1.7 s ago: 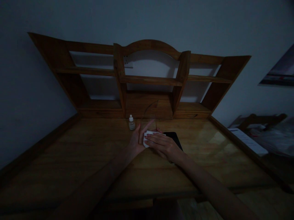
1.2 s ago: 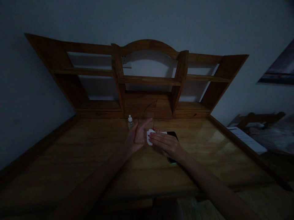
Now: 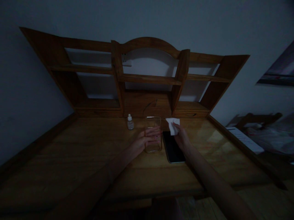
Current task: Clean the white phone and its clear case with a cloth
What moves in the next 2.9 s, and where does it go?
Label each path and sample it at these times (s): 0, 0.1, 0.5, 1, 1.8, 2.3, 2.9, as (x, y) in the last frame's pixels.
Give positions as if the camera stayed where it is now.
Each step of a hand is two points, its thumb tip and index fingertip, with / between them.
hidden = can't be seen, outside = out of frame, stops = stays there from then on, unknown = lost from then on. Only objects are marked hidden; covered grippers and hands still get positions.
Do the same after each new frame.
clear phone case: (153, 134) (153, 135) (153, 135) (152, 135) (151, 138) (151, 139) (150, 143)
left hand: (158, 139)/(160, 128) (157, 138)/(159, 129) (156, 137)/(158, 129) (157, 135)/(158, 129) (149, 128)/(149, 126) (151, 134)/(149, 132) unknown

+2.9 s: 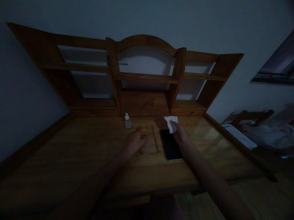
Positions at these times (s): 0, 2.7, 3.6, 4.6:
white cloth: (171, 123) (173, 111) (148, 130) (147, 127)
white phone with black screen: (171, 145) (156, 133) (149, 127) (146, 129)
right hand: (171, 122)/(170, 121) (174, 113)/(170, 112) (149, 143)/(142, 128) (150, 135)/(144, 126)

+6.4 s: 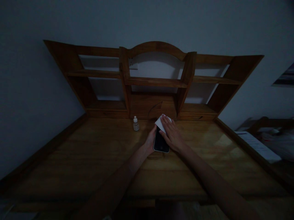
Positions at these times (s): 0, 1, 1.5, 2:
white cloth: (162, 123) (155, 131) (154, 133) (153, 136)
white phone with black screen: (162, 136) (158, 132) (156, 131) (154, 130)
left hand: (158, 124)/(167, 126) (153, 125)/(158, 124) (149, 125)/(154, 124) (149, 122)/(159, 123)
right hand: (161, 132)/(162, 118) (155, 143)/(150, 128) (154, 146)/(149, 132) (153, 149)/(147, 135)

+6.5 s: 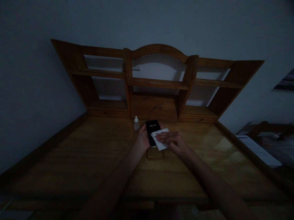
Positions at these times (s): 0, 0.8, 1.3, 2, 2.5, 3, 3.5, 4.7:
white cloth: (160, 139) (162, 125) (163, 123) (157, 130) (156, 136) (159, 131) (164, 124) (159, 131)
white phone with black screen: (154, 133) (160, 136) (160, 138) (158, 136) (157, 134) (160, 137) (160, 139) (156, 134)
left hand: (148, 124)/(157, 124) (155, 123)/(163, 124) (157, 123)/(163, 124) (153, 123)/(157, 125) (151, 121)/(162, 126) (156, 123)/(161, 126) (157, 122)/(165, 124) (150, 122)/(160, 122)
right hand: (166, 142)/(157, 142) (166, 132)/(160, 123) (160, 137)/(158, 122) (155, 145)/(151, 130) (156, 149)/(148, 140) (161, 138)/(155, 130) (164, 132)/(160, 121) (159, 140)/(154, 131)

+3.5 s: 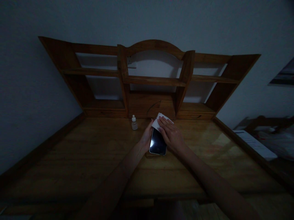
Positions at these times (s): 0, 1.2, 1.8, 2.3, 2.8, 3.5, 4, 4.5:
white cloth: (161, 122) (156, 129) (153, 138) (155, 138) (153, 140) (157, 127) (159, 123) (157, 125)
white phone with black screen: (158, 137) (154, 132) (153, 131) (152, 131) (152, 132) (157, 135) (159, 140) hidden
left hand: (155, 120)/(163, 122) (148, 120)/(158, 120) (147, 122)/(157, 124) (145, 122)/(153, 121) (145, 123)/(156, 123) (151, 122)/(159, 124) (158, 125)/(163, 125) unknown
right hand: (161, 130)/(157, 119) (157, 138)/(152, 129) (156, 146)/(147, 141) (160, 143)/(152, 141) (158, 149)/(148, 144) (161, 134)/(154, 126) (160, 132)/(157, 120) (158, 136)/(154, 125)

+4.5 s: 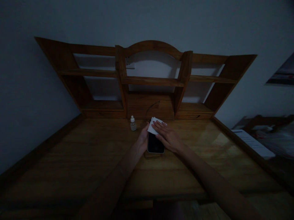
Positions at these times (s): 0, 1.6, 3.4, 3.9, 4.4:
white cloth: (156, 126) (157, 132) (151, 138) (153, 139) (169, 129)
white phone with black screen: hidden (156, 134) hidden hidden (149, 131)
right hand: (157, 137)/(152, 125) (162, 135)/(154, 131) (153, 148)/(146, 138) (155, 147)/(149, 141) (177, 120)/(173, 124)

